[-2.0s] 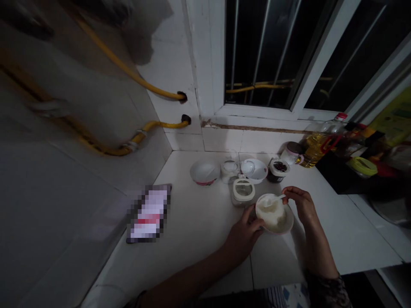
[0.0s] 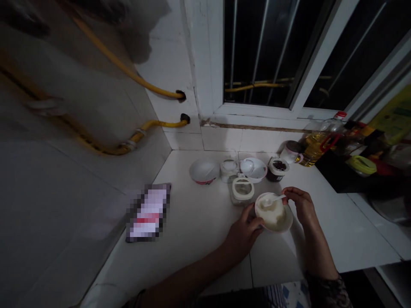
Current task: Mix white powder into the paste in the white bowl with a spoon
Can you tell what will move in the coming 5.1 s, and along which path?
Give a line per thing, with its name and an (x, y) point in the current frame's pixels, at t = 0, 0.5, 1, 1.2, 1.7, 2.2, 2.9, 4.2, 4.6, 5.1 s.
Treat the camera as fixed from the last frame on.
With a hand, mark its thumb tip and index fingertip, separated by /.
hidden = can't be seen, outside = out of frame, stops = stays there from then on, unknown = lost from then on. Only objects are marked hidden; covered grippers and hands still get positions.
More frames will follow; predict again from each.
small white plastic spoon: (274, 199) (266, 187) (261, 186) (273, 190) (278, 198) (275, 200) (275, 200) (260, 183) (260, 186) (268, 200)
right hand: (284, 192)/(282, 193) (279, 184)/(277, 185) (275, 188)/(271, 189) (288, 189)/(284, 191) (285, 196)/(280, 196) (285, 191)/(283, 193) (284, 192)/(283, 194) (275, 179)/(272, 181) (274, 186)/(269, 187) (278, 194)/(273, 197)

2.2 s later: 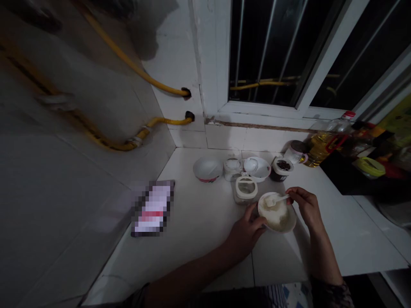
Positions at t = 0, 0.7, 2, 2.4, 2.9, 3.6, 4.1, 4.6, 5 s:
small white plastic spoon: (278, 200) (278, 200) (264, 183) (263, 185) (272, 200) (278, 199) (279, 198) (279, 198) (274, 191)
right hand: (289, 191)/(287, 194) (288, 192)/(287, 195) (280, 179)/(276, 180) (278, 185)/(273, 187) (282, 195)/(277, 197) (289, 190)/(287, 192) (289, 191)/(287, 191) (288, 191)/(286, 191) (286, 185)/(284, 187)

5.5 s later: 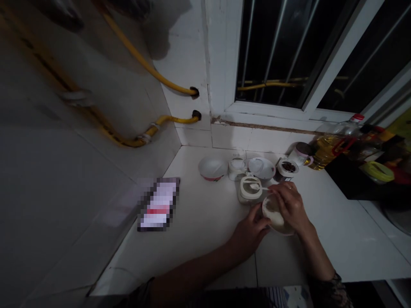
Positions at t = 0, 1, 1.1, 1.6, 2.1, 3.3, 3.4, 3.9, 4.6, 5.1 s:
small white plastic spoon: (261, 188) (281, 202) (283, 201) (285, 201) (288, 201) (287, 203) (286, 204) (273, 187) (281, 201) (282, 201)
right hand: (276, 193)/(268, 192) (291, 193)/(289, 195) (293, 193)/(291, 194) (293, 194)/(292, 195) (296, 193)/(295, 195) (296, 197)/(293, 197) (295, 197)/(293, 197) (288, 185)/(284, 186) (291, 192)/(288, 195) (291, 192)/(289, 195)

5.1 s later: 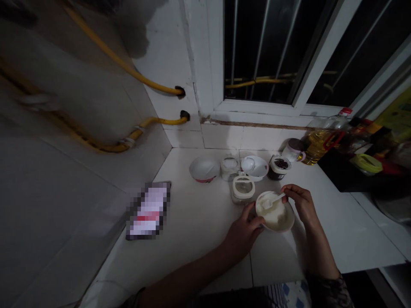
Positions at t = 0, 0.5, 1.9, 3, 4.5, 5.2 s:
small white plastic spoon: (275, 198) (277, 198) (252, 189) (270, 201) (275, 196) (257, 185)
right hand: (284, 189)/(282, 192) (286, 189)/(283, 191) (264, 193)/(258, 193) (275, 193)/(274, 196) (285, 188)/(284, 189) (271, 188)/(265, 189)

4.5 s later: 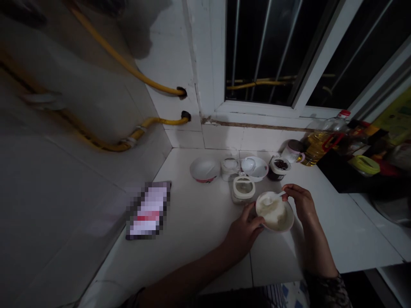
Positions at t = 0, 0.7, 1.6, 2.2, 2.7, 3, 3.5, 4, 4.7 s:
small white plastic spoon: (275, 197) (257, 186) (267, 204) (271, 201) (274, 199) (273, 199) (268, 185) (263, 187) (267, 203)
right hand: (284, 188)/(284, 189) (271, 188)/(265, 189) (272, 195)/(270, 201) (277, 192)/(275, 195) (283, 189)/(281, 192) (281, 190)/(280, 192) (282, 182)/(279, 183) (278, 186)/(274, 187) (273, 195)/(269, 199)

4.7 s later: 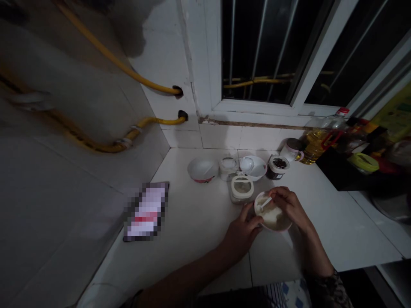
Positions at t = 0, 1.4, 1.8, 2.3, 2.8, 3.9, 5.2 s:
small white plastic spoon: (265, 203) (274, 197) (273, 192) (247, 189) (275, 200) (269, 202) (271, 200)
right hand: (271, 194)/(268, 198) (282, 189)/(280, 189) (282, 185)/(281, 184) (260, 193)/(252, 194) (284, 187)/(281, 192) (275, 192)/(273, 195) (280, 189)/(278, 192)

